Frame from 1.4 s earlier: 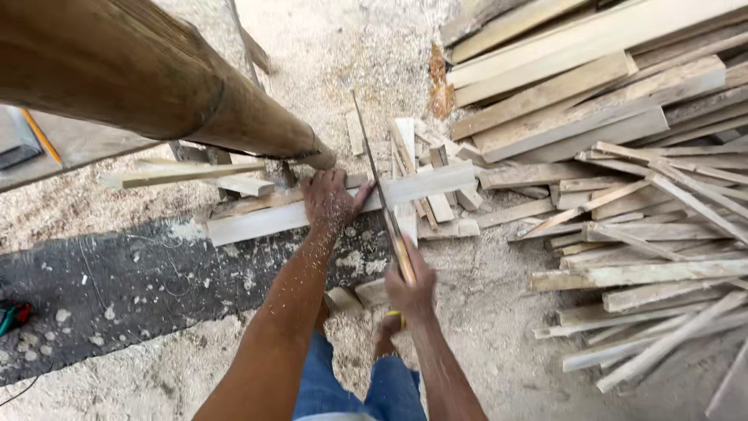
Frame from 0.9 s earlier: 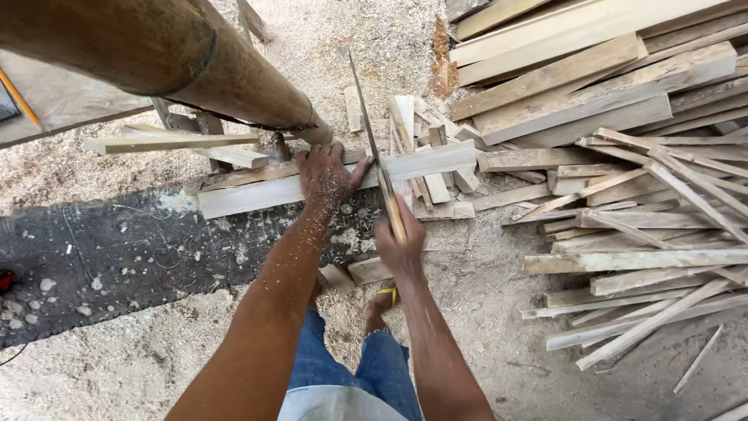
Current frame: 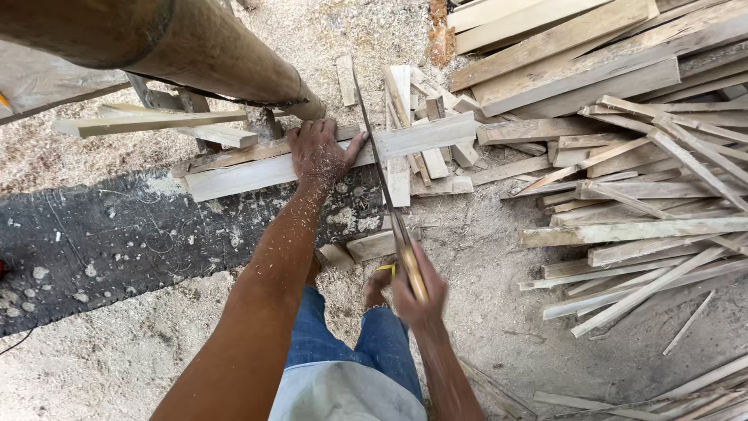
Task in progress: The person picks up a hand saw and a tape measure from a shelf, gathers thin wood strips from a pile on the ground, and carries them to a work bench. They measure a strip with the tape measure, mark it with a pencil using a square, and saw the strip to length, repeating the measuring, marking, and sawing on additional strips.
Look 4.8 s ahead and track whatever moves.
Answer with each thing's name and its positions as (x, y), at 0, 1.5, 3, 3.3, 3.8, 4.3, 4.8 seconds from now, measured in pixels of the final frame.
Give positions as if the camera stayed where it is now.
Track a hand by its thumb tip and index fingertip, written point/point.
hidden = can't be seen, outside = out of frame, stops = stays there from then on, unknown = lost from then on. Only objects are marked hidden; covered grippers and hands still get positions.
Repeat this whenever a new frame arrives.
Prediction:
hand saw with wooden handle: (386, 193) (387, 205) (404, 180) (398, 209) (408, 247) (309, 264) (122, 165)
pale wood strip: (278, 171) (278, 173) (280, 169) (280, 176) (281, 188) (198, 266) (11, 309)
left hand: (366, 137)/(334, 129) (366, 141)/(333, 132) (370, 140)/(334, 113) (343, 181)/(331, 134) (295, 193)/(264, 156) (222, 291)/(194, 275) (51, 327)/(24, 317)
right hand: (404, 254)/(412, 228) (402, 276)/(408, 243) (407, 260)/(425, 234) (396, 289)/(416, 264) (421, 334)/(433, 304) (345, 385)/(339, 367) (106, 301)/(69, 286)

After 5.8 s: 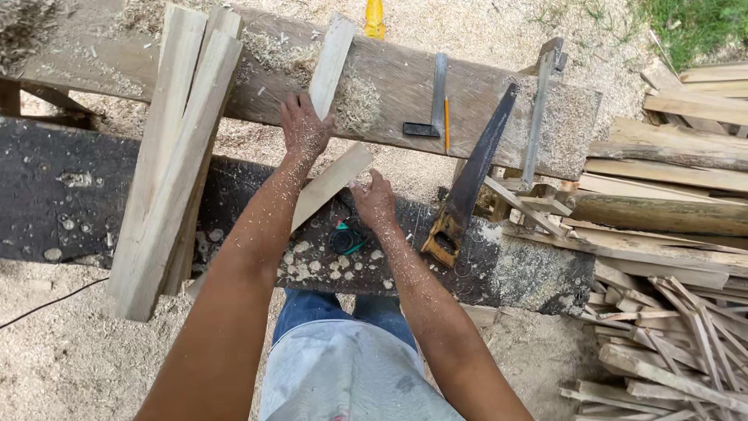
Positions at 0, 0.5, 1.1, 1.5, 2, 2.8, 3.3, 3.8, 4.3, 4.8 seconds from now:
pale wood strip: (321, 88) (309, 101) stops
pale wood strip: (298, 210) (308, 191) (298, 223) (304, 256) (363, 269) (369, 267) stops
black and teal tape measure: (346, 239) (346, 239) (346, 239) (346, 239) (346, 239) (319, 298) (324, 306) (347, 268) (421, 291) (443, 291)
orange pencil: (446, 124) (446, 124) (440, 123) (367, 264) (411, 270) (355, 278) (360, 258) (404, 272) (417, 253) (434, 253)
left hand: (340, 110)/(307, 79) (338, 198)/(316, 156) (321, 195)/(281, 168) (258, 223)/(216, 260) (343, 255)/(312, 243) (334, 299)/(325, 288) (301, 277)/(321, 283) (316, 250)/(348, 250) (397, 262)/(429, 260) (412, 261)/(445, 260)
right hand: (347, 179)/(373, 161) (361, 150)/(376, 130) (427, 129)/(438, 115) (355, 290)/(356, 241) (406, 287)/(414, 255) (321, 287)/(326, 284) (341, 240)/(327, 249) (373, 254)/(375, 250) (396, 267)/(398, 261) (415, 268)/(415, 262)

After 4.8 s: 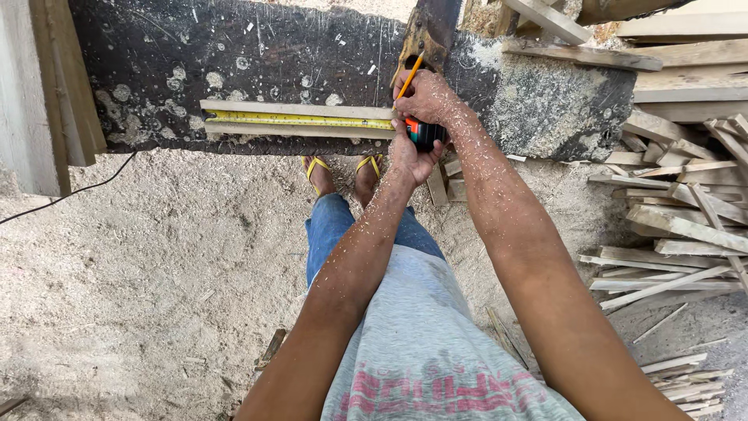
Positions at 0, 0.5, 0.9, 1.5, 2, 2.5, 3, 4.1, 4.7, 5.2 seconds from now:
black and teal tape measure: (425, 132) (430, 134) (429, 134) (421, 137) (332, 78) (278, 28) (272, 37) stops
orange pencil: (409, 78) (417, 83) (414, 82) (433, 54) outside outside (441, 30) (405, 158) (405, 141) (412, 162)
metal try square with black handle: outside outside outside outside outside outside (419, 65) (381, 134) stops
left hand: (385, 100)/(432, 97) (393, 100)/(440, 102) (392, 101)/(438, 103) (380, 111)/(419, 111) (343, 39)/(323, 53) (317, 40)/outside (397, 46)/(397, 0) (390, 107)/(384, 81) stops
right hand: (384, 103)/(385, 96) (386, 112)/(389, 101) (387, 111)/(388, 100) (390, 58)/(393, 60) outside outside (409, 30)/(420, 14) (393, 142)/(399, 118) (388, 127)/(391, 103) (398, 153)/(396, 151)

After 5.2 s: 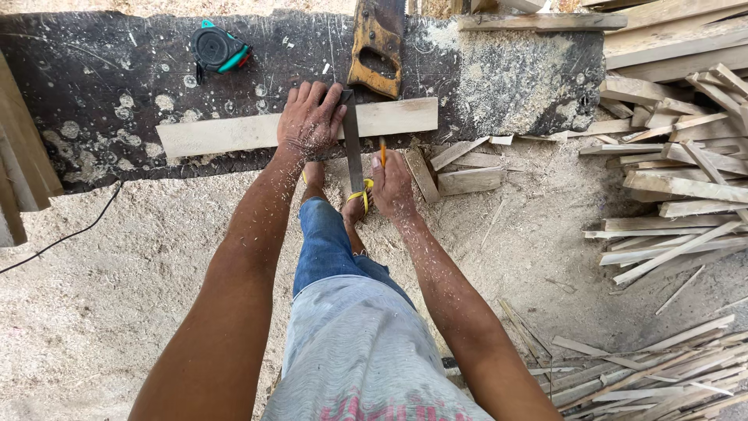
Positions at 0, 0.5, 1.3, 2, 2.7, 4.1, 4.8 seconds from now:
hand saw with wooden handle: (381, 19) (381, 19) (381, 19) outside (577, 168) (580, 75) (584, 74)
pale wood strip: (298, 126) (298, 126) (312, 140) (303, 125) (505, 165) (551, 51) (535, 60)
orange pencil: (383, 156) (396, 100) outside outside stops
metal try square with black handle: (351, 132) (359, 64) outside stops
left hand: (350, 101)/(343, 77) (350, 91)/(309, 34) (360, 150)/(354, 91) (360, 142)/(359, 81) (530, 176)/(558, 126) (608, 35)/(573, 16) (591, 39)/(556, 27)
right hand: (370, 149)/(369, 148) (383, 97)/(390, 96) outside (420, 40)/(432, 23) (586, 272)/(590, 271) (641, 139)/(628, 146) (666, 121)/(658, 102)

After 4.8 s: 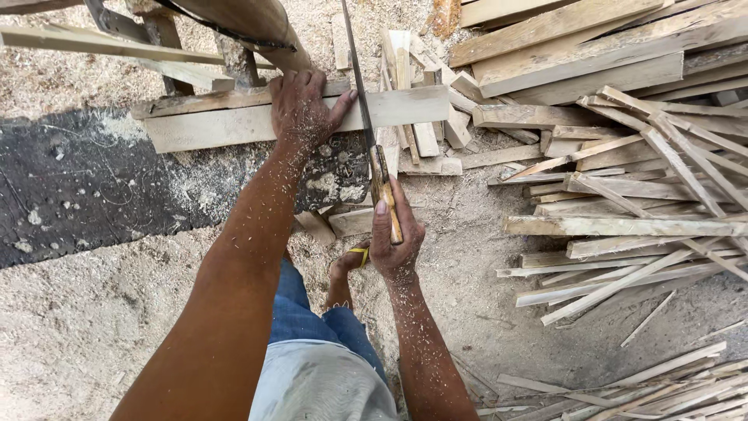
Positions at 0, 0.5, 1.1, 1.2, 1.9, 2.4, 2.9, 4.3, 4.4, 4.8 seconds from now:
hand saw with wooden handle: (368, 129) (370, 141) (372, 163) (367, 133) (359, 91) (359, 89) (357, 85) (363, 118) (354, 74) (362, 114)
right hand: (384, 206)/(396, 175) (393, 237)/(402, 207) (395, 260)/(403, 231) (387, 225)/(391, 199) (376, 177)/(383, 152) (373, 167)/(381, 144) (369, 163)/(377, 140) (372, 184)/(372, 167) (364, 144)/(375, 122) (372, 185)/(374, 164)

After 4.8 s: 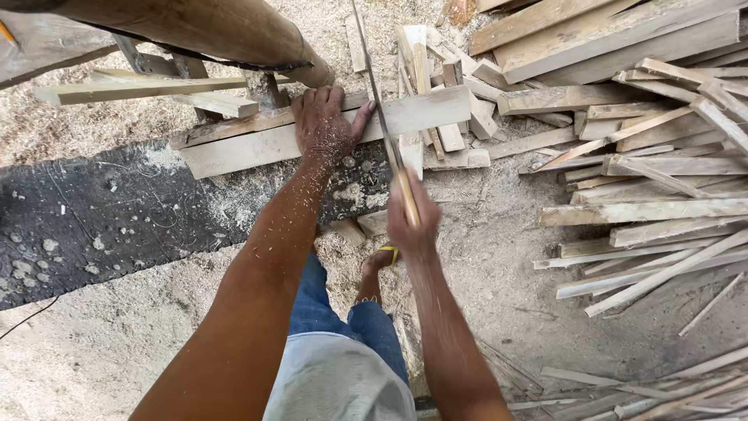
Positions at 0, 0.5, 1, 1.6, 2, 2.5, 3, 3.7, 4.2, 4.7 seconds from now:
hand saw with wooden handle: (382, 117) (386, 129) (383, 123) (366, 60) (391, 153) (392, 160) (395, 172) (372, 79) (371, 80) (382, 112)
right hand: (397, 186)/(397, 165) (399, 197)/(399, 178) (398, 192)/(401, 169) (384, 134)/(393, 114) (413, 227)/(418, 200) (413, 235)/(420, 206) (416, 252)/(419, 227) (386, 145)/(391, 123) (386, 148)/(394, 127) (395, 188)/(406, 163)

